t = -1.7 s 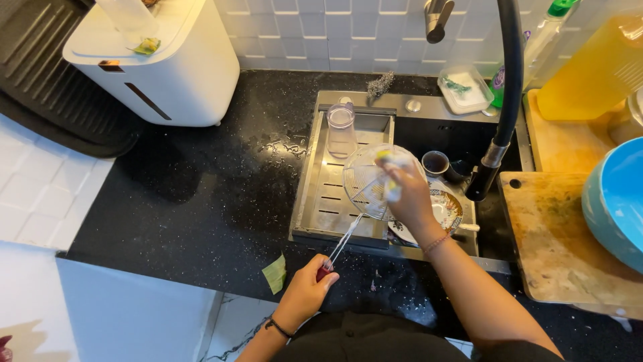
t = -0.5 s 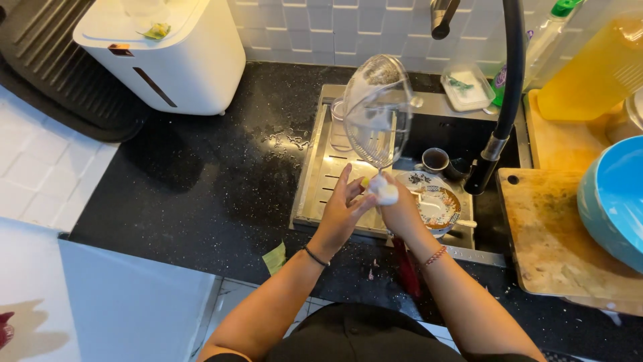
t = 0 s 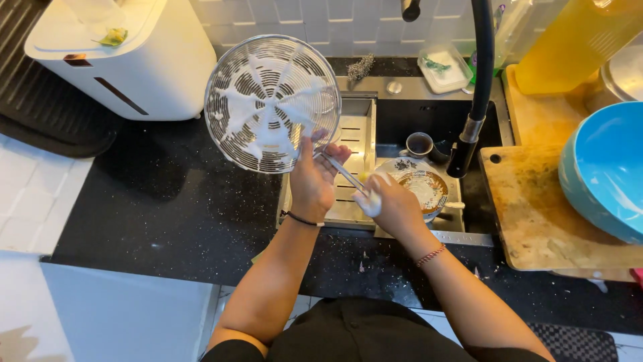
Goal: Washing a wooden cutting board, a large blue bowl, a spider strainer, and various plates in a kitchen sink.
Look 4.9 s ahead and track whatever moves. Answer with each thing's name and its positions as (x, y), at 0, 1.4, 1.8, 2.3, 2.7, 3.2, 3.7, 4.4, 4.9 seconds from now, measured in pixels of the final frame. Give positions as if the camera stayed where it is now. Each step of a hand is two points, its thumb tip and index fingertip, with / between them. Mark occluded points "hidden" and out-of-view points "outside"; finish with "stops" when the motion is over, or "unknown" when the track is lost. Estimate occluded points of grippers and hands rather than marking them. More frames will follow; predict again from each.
wire spider strainer with red handle: (276, 109) (347, 151) (333, 166) stops
soapy yellow-green sponge: (369, 196) (401, 216) (401, 214) (399, 211) (403, 209) (411, 205) (404, 199) (328, 222) (380, 219)
clear plastic pitcher: (326, 113) (326, 113) (326, 113) (326, 113) (326, 113) (329, 114) (314, 97) (332, 216) (365, 213)
left hand: (304, 140)/(323, 135) (310, 193)/(311, 196) (298, 201)/(300, 210) (306, 204)/(292, 204) (306, 203)/(292, 189) (344, 110)/(321, 72) (312, 87)/(292, 66) (309, 200)/(317, 188) (351, 204)/(354, 185)
right hand: (356, 198)/(369, 192) (389, 219)/(399, 217) (389, 217)/(398, 217) (388, 214)/(397, 212) (391, 212)/(400, 210) (398, 207)/(407, 206) (402, 193)/(403, 188) (343, 258)/(338, 228) (387, 239)/(380, 222)

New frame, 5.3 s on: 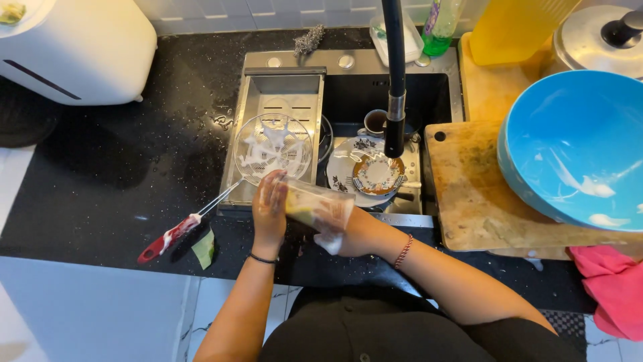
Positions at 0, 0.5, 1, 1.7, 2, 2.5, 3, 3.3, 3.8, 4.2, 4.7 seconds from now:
soapy yellow-green sponge: (304, 213) (341, 172) (361, 162) (330, 166) (331, 161) (362, 163) (338, 184) (350, 158) (316, 211) (301, 191) (316, 173)
clear plastic pitcher: (313, 206) (318, 185) (303, 180) (310, 186) (312, 184) (320, 193) (307, 192) (312, 196) (289, 164) (273, 158) (253, 112)
left hand: (283, 187)/(285, 175) (332, 236)/(316, 216) (323, 210)/(300, 212) (268, 180)/(297, 172) (266, 179)/(289, 187) (288, 178)/(320, 174) (323, 212)/(313, 176) (319, 222)/(325, 180) (289, 168)/(294, 156) (260, 150)/(307, 153) (242, 109)/(262, 104)
right hand: (314, 238)/(312, 217) (328, 179)/(331, 173) (355, 152)/(355, 149) (304, 167)/(310, 141) (309, 165)/(314, 131) (341, 161)/(344, 150) (312, 179)/(313, 157) (326, 162)/(324, 157) (295, 202)/(294, 175) (315, 208)/(303, 203) (315, 183)/(304, 166)

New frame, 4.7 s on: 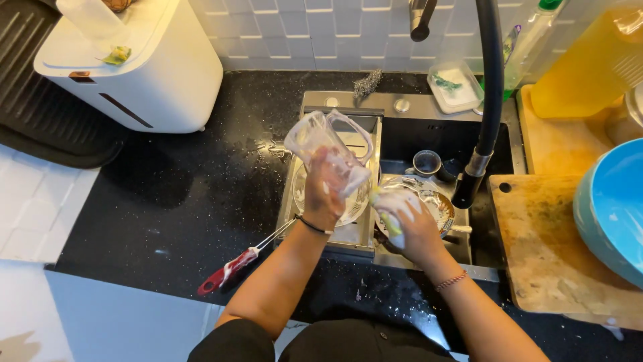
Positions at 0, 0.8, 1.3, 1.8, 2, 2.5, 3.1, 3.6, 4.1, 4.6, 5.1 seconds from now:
soapy yellow-green sponge: (388, 214) (420, 203) (437, 220) (441, 234) (445, 242) (448, 242) (441, 241) (439, 246) (450, 248) (417, 211) (407, 205)
clear plastic pitcher: (328, 151) (339, 117) (331, 122) stops
small patterned saucer with brown rim: (430, 210) (430, 210) (430, 210) (430, 210) (430, 210) (421, 215) (418, 211) (417, 198) (403, 208) (393, 220) (396, 221)
left hand: (324, 150)/(335, 143) (344, 129)/(327, 104) (335, 136)/(324, 119) (406, 162)/(405, 147) (422, 182)/(414, 173) (411, 206)/(395, 204) (408, 199)/(404, 196) (408, 183)/(405, 179) (383, 195)/(381, 194) (369, 213)/(377, 208) (368, 210)/(378, 208)
right hand: (385, 224)/(378, 207) (417, 210)/(412, 195) (438, 223)/(430, 212) (441, 232)/(435, 221) (444, 234)/(438, 228) (448, 235)/(443, 230) (445, 244)/(434, 230) (444, 250)/(433, 235) (438, 254)/(434, 245) (407, 219)/(407, 203) (404, 234)/(393, 213)

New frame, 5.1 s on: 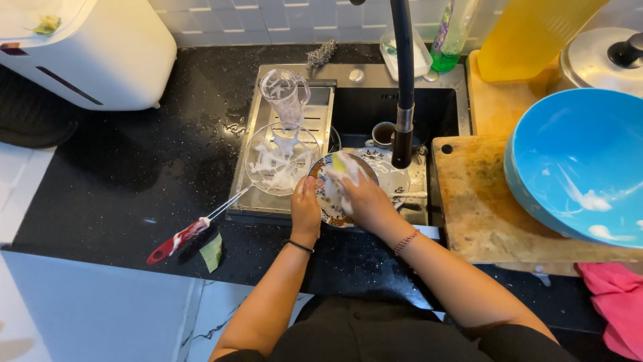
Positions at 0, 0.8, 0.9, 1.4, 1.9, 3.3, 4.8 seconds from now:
soapy yellow-green sponge: (342, 171) (317, 169) (292, 190) (278, 193) (308, 156) (317, 152) (284, 162)
small patterned saucer with brown rim: (337, 189) (308, 178) (316, 170) (297, 166) (298, 171) (296, 158) (313, 165)
left hand: (309, 179)/(320, 178) (280, 163)/(292, 160) (277, 161)/(286, 157) (260, 156)/(271, 152) (267, 157)/(278, 154) (265, 145)/(278, 144) (270, 156)/(281, 152)
right hand: (340, 200)/(328, 179) (318, 189)/(318, 171) (300, 200)/(295, 182) (285, 200)/(274, 178) (305, 174)/(303, 154) (307, 172)/(306, 156) (284, 181)/(275, 155)

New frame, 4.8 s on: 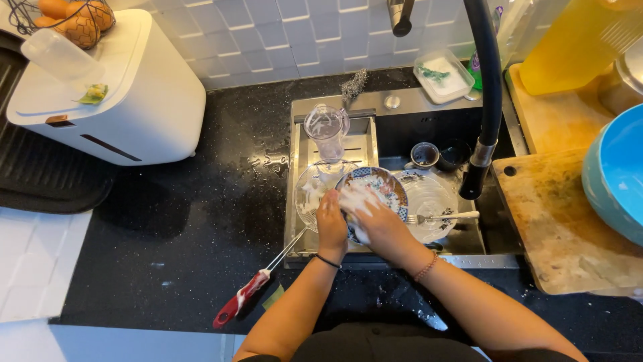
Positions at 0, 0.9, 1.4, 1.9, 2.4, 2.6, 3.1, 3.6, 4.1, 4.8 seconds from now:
soapy yellow-green sponge: (354, 203) (361, 217) (417, 209) (368, 199) (346, 210) (385, 166) (380, 170) (368, 181) (368, 203) (361, 198)
small patterned saucer with brown rim: (373, 199) (359, 196) (377, 204) (358, 214) (344, 197) (358, 202) (362, 209) (361, 210) (351, 189) (344, 189)
left hand: (328, 194)/(335, 188) (321, 187)/(326, 182) (357, 225)/(361, 201) (360, 216)/(360, 204) (363, 223)/(362, 211) (362, 219)/(361, 207) (366, 219)/(365, 206) (367, 218)/(369, 209) (335, 195)/(337, 187) (332, 199)/(336, 190)
right hand: (355, 223)/(344, 197) (363, 234)/(351, 215) (394, 213)/(392, 196) (359, 189)/(366, 185) (337, 202)/(339, 194) (368, 168)/(370, 164) (367, 165)/(371, 165) (356, 181)/(365, 173) (364, 215)/(355, 200) (362, 199)/(360, 177)

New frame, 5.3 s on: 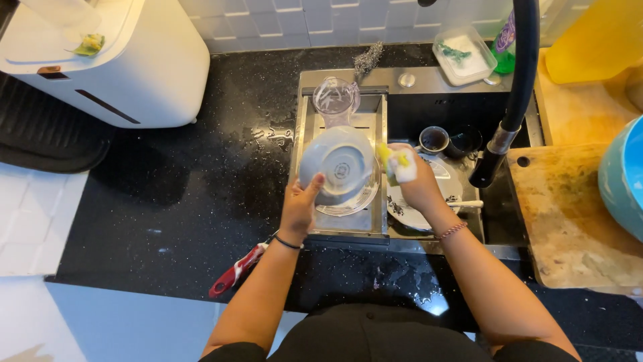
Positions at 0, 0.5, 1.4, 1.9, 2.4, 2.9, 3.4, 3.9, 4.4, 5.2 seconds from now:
soapy yellow-green sponge: (396, 162) (437, 193) (544, 224) (531, 248) (548, 242) (562, 227) (574, 225) (570, 221) (508, 232) (446, 201)
small patterned saucer with brown rim: (338, 165) (335, 175) (340, 178) stops
wooden cutting board: (575, 218) (575, 218) (575, 218) (575, 218) (611, 219) (622, 213) stops
metal fork with pale handle: (462, 204) (462, 204) (462, 204) (462, 204) (462, 204) (462, 204) (509, 188) (524, 178) (489, 220) (462, 269)
left hand: (321, 177)/(325, 168) (329, 193)/(351, 180) (344, 217)/(357, 189) (433, 217)/(438, 207) (515, 176)/(509, 188) (515, 164)/(506, 182) (439, 203)/(436, 201) (458, 184)/(448, 194) (433, 217)/(432, 201) (409, 237)/(413, 221)
right hand: (393, 159)/(389, 149) (436, 194)/(431, 178) (546, 224)/(541, 202) (542, 248)/(520, 226) (552, 242)/(533, 226) (570, 228)/(545, 212) (580, 225)/(555, 209) (578, 223)/(552, 206) (509, 225)/(498, 218) (440, 217)/(435, 198)

